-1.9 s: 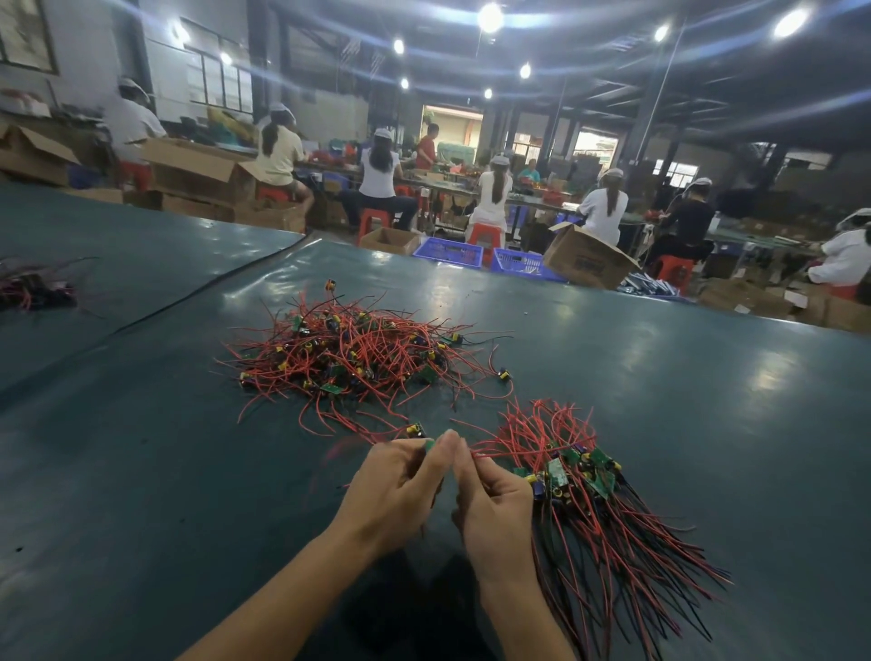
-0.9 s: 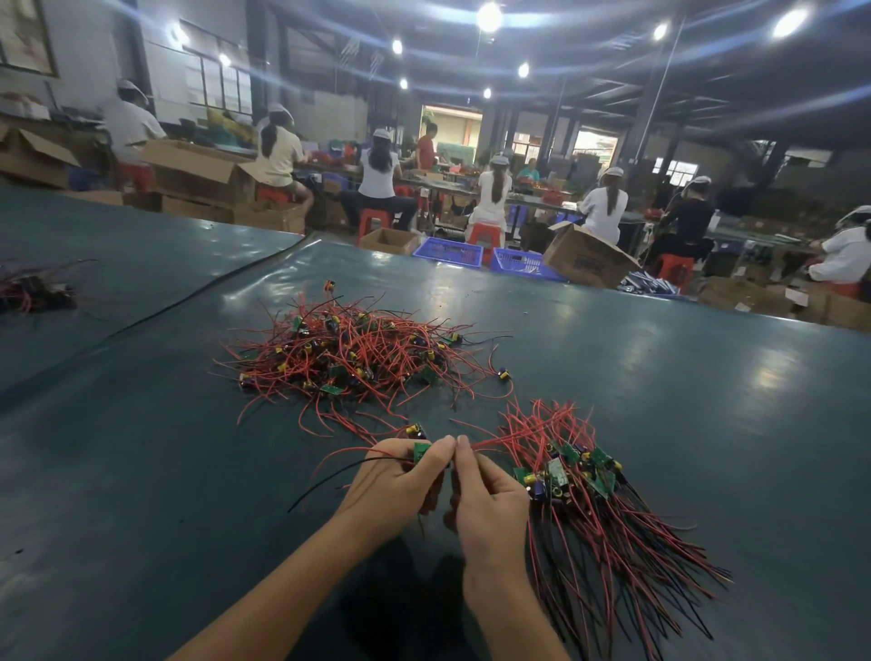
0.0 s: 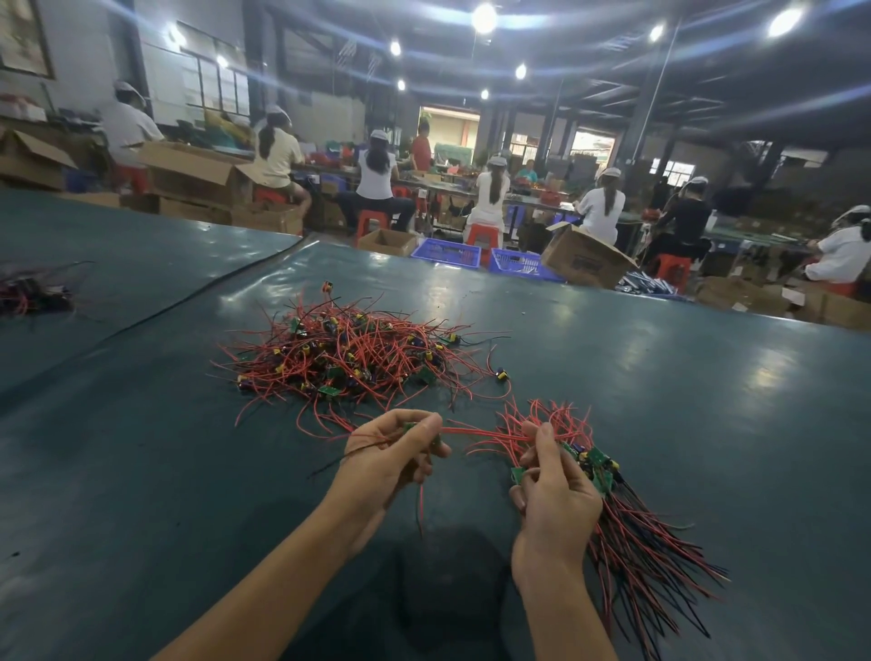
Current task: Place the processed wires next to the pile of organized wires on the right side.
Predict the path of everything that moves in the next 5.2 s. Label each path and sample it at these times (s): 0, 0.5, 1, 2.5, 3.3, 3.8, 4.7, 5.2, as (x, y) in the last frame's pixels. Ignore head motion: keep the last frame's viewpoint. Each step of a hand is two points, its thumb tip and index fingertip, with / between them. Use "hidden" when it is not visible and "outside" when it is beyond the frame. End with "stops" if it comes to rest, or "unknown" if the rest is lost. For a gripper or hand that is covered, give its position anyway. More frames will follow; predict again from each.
small green circuit board with red and black wires: (425, 431) (438, 456) (450, 435) (448, 465) (430, 432) (444, 459) (484, 481) (503, 491)
small green circuit board with red and black wires: (411, 432) (411, 432) (411, 432) (411, 432) (411, 432) (411, 432) (414, 450) (414, 448)
right hand: (546, 424)/(521, 426) (455, 434)/(433, 491) (478, 432)/(452, 438) (550, 424)/(511, 435) (464, 435)/(457, 482) (458, 438)/(406, 498) (480, 443)/(466, 450) (486, 500)/(488, 467)

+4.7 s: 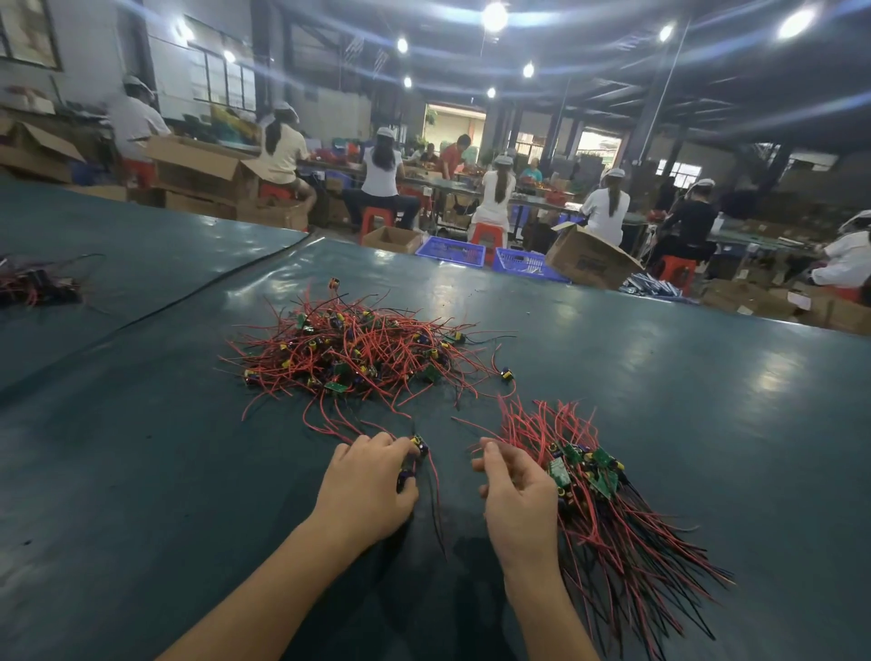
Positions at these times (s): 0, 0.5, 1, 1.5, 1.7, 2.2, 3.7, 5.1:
small green circuit board with red and black wires: (491, 479) (509, 489) hidden hidden hidden hidden hidden (511, 492)
small green circuit board with red and black wires: (419, 447) (420, 446) (446, 401) (480, 422) (465, 419) (485, 404) (457, 449) (460, 448)
small circuit board with yellow part and red and black wires: (406, 473) (406, 476) (427, 437) (434, 473) (411, 460) (359, 437) (353, 446) (353, 446)
left hand: (416, 466)/(419, 441) (416, 465)/(422, 442) (440, 440)/(446, 416) (448, 477)/(456, 462) (425, 461)/(430, 451) (368, 428)/(372, 409) (470, 438)/(461, 478) (479, 444)/(471, 490)
right hand: (487, 441)/(473, 448) (492, 498)/(494, 466) (450, 445)/(451, 434) (479, 450)/(472, 438) (475, 454)/(462, 439) (505, 442)/(509, 412) (466, 439)/(439, 439) (564, 426)/(540, 426)

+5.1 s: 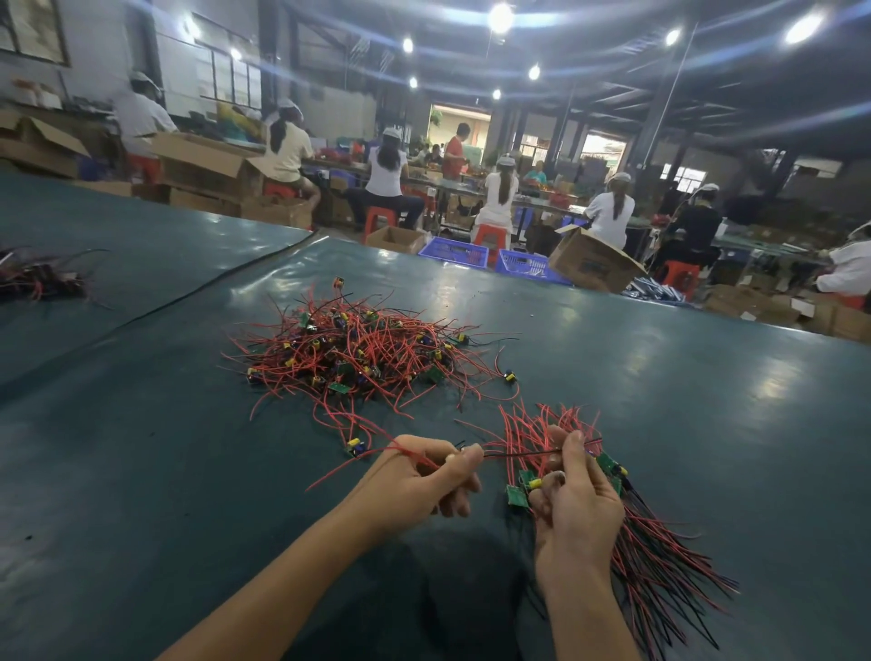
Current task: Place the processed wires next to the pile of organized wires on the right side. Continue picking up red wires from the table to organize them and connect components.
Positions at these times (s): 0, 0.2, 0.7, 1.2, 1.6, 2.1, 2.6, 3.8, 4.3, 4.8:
small green circuit board with red and black wires: (464, 451) (466, 446) (422, 401) (459, 473) (477, 488) (476, 500) (473, 486) (521, 465) (527, 472) (553, 470)
left hand: (484, 447)/(475, 493) (490, 454)/(472, 473) (423, 401)/(446, 419) (491, 452)/(488, 502) (507, 497)/(486, 533) (511, 510)/(476, 547) (504, 503)/(472, 533) (498, 486)/(511, 529) (417, 440)/(412, 429) (373, 442)/(368, 432)
right hand: (570, 431)/(545, 430) (573, 429)/(547, 429) (599, 429)/(533, 427) (469, 441)/(441, 470) (502, 436)/(471, 456) (545, 431)/(510, 438) (505, 433)/(478, 453) (536, 428)/(512, 441) (526, 431)/(506, 452) (531, 440)/(540, 421)

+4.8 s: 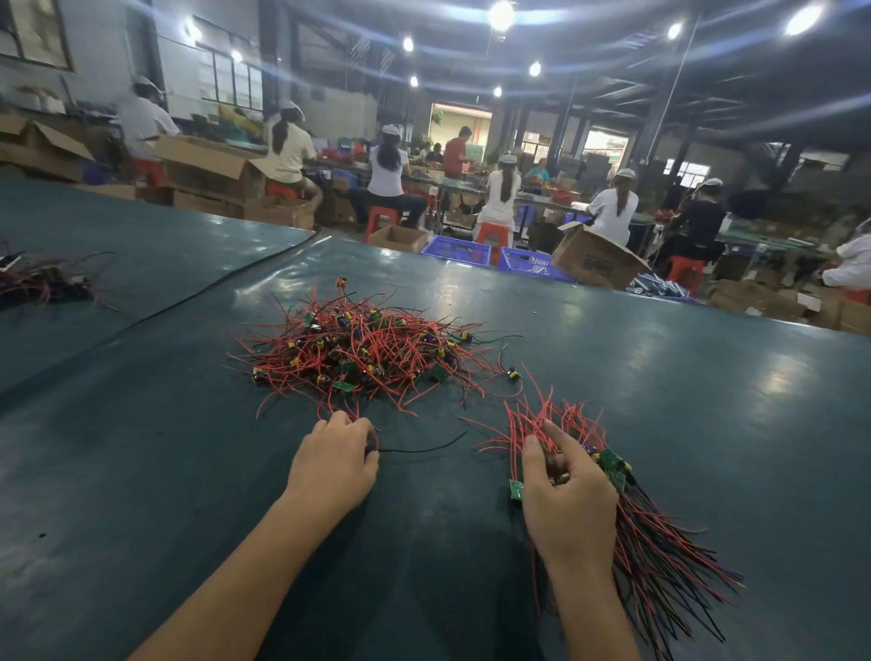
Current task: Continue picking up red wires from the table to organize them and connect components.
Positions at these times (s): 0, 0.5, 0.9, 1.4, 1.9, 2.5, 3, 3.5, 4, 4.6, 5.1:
small circuit board with yellow part and red and black wires: (369, 444) (424, 406) (463, 440) (488, 441) (499, 441) (461, 451) (468, 455) (478, 475) (471, 455) (482, 484) (470, 446)
left hand: (377, 440)/(372, 430) (438, 409)/(436, 393) (467, 445)/(484, 420) (467, 428)/(459, 457) (458, 414)/(455, 428) (470, 428)/(452, 469) (483, 430)/(466, 470) (496, 458)/(463, 496) (481, 429)/(463, 478) (502, 464)/(472, 505) (492, 439)/(478, 470)
right hand: (534, 436)/(543, 417) (498, 432)/(497, 425) (473, 442)/(460, 427) (501, 429)/(478, 426) (510, 431)/(488, 423) (500, 429)/(479, 426) (520, 424)/(495, 433) (534, 429)/(513, 434) (483, 434)/(466, 446) (532, 429)/(517, 437) (495, 430)/(474, 430)

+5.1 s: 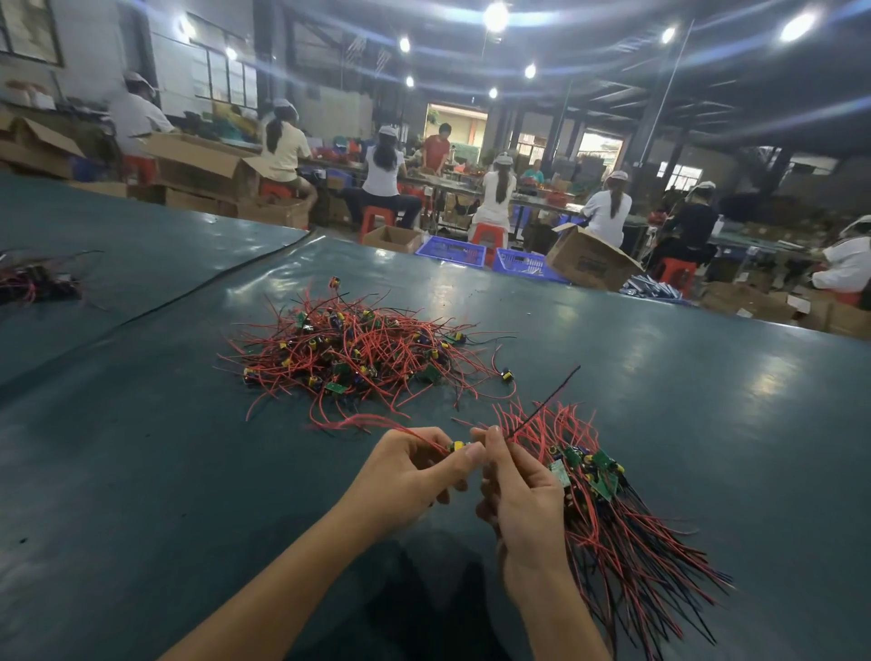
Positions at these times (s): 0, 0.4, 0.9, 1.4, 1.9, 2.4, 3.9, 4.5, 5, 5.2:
small circuit board with yellow part and red and black wires: (461, 450) (423, 418) (458, 442) (459, 450) (460, 461) (458, 458) (457, 467) (447, 435) (450, 433) (465, 436)
left hand: (484, 442)/(471, 473) (423, 398)/(439, 442) (451, 450)/(470, 474) (465, 430)/(489, 468) (480, 445)/(454, 484) (464, 435)/(461, 475) (472, 434)/(500, 455) (440, 406)/(436, 422) (442, 410)/(442, 429) (453, 425)/(459, 435)
right hand: (488, 432)/(466, 433) (458, 445)/(451, 436) (477, 437)/(456, 454) (479, 436)/(460, 465) (508, 427)/(491, 431) (461, 441)/(448, 452) (493, 439)/(483, 451) (458, 463)/(452, 447) (463, 446)/(453, 444) (482, 435)/(468, 454)

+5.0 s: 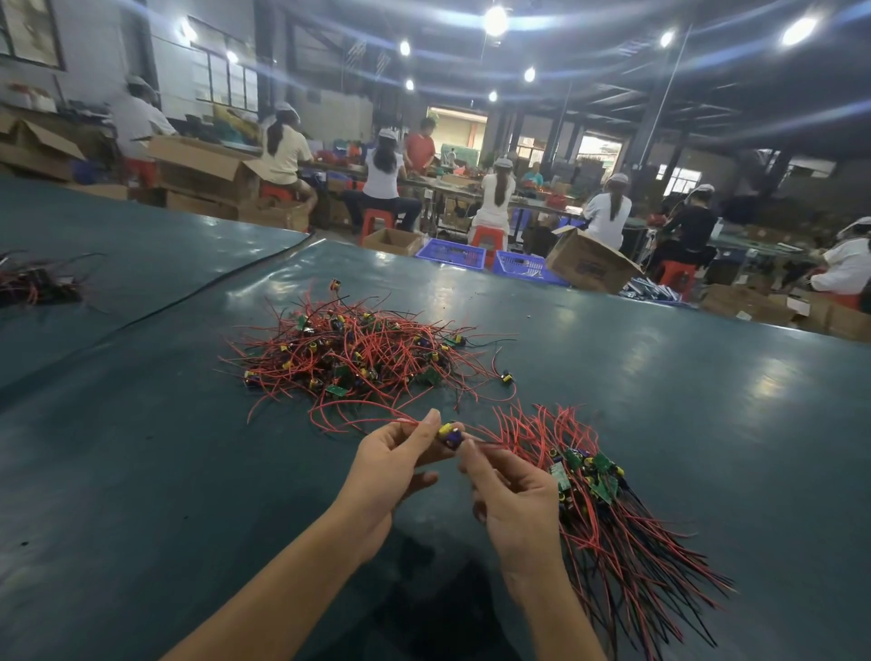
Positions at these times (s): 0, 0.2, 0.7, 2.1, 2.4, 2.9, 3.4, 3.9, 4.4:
small circuit board with yellow part and red and black wires: (450, 435) (465, 438) (481, 447) (468, 449) (466, 440) (463, 436) (444, 421) (438, 461) (463, 509)
left hand: (442, 413)/(442, 431) (453, 427)/(459, 437) (460, 433)/(472, 443) (459, 424)/(474, 462) (445, 415)/(464, 448) (441, 409)/(464, 445) (440, 400)/(457, 425) (464, 411)/(447, 476) (509, 485)/(471, 526)
right hand: (463, 448)/(453, 446) (482, 437)/(468, 456) (496, 433)/(472, 453) (474, 438)/(462, 449) (531, 430)/(505, 441) (570, 436)/(537, 438) (568, 433)/(529, 437) (489, 431)/(442, 476) (534, 434)/(513, 442)

